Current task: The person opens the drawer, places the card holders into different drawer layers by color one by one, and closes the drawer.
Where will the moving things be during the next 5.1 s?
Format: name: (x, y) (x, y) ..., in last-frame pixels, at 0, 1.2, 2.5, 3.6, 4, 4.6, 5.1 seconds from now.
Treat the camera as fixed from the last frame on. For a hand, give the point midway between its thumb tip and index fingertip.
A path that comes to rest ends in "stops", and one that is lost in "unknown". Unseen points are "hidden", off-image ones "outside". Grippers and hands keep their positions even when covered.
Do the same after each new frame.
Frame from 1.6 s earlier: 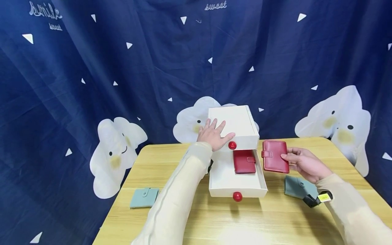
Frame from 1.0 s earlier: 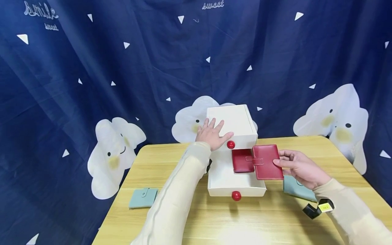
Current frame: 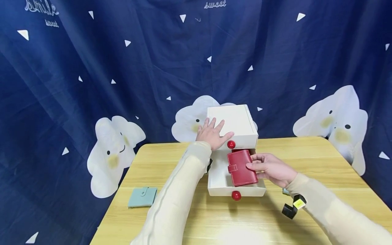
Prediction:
red card holder: (243, 168) (222, 169) (219, 174) (221, 177) stops
right hand: (246, 165) (223, 167) (223, 172) (228, 176) (228, 178) (227, 171) (226, 170)

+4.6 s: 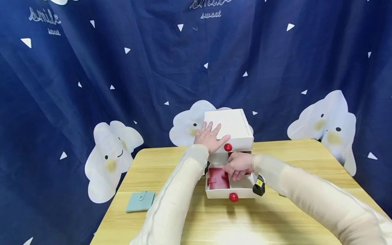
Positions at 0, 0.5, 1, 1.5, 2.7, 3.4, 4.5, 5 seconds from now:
right hand: (224, 173) (222, 171) (222, 181) (217, 195) (221, 215) (228, 209) (231, 202) (231, 200)

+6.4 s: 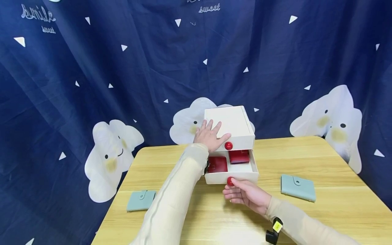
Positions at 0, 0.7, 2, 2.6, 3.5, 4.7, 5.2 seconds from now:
white middle drawer with red knob: (231, 168) (231, 163) (230, 158) stops
right hand: (227, 184) (227, 175) (226, 162) (226, 160) (225, 158) (227, 168) (230, 168)

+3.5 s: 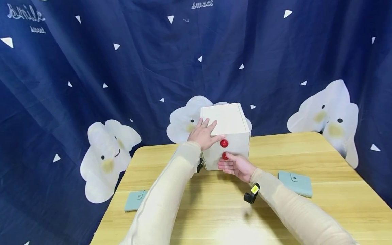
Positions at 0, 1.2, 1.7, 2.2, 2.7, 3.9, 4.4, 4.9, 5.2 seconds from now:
right hand: (221, 157) (223, 166) (227, 167) (228, 168) (225, 166) (224, 167) (224, 168) (224, 173) (224, 178)

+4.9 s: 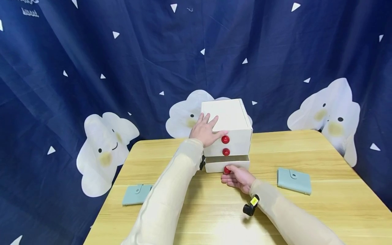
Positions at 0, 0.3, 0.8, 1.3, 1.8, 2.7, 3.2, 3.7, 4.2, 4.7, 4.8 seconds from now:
white bottom drawer with red knob: (227, 164) (227, 166) (228, 169) (227, 169) (228, 172) stops
right hand: (224, 170) (225, 174) (226, 179) (224, 180) (225, 187) (226, 192) (227, 192) (242, 197) (260, 190) (279, 171) (284, 168)

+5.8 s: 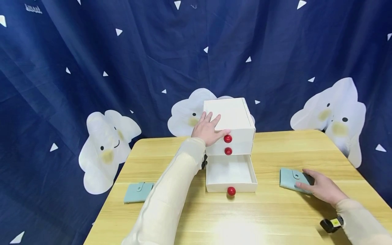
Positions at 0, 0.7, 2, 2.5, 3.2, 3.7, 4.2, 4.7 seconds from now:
light blue card holder: (296, 181) (298, 183) (282, 176) (279, 173) (279, 174) (281, 176) (278, 178) (274, 181)
right hand: (300, 177) (296, 181) (281, 174) (282, 173) (283, 174) (284, 176) (282, 178) (279, 182)

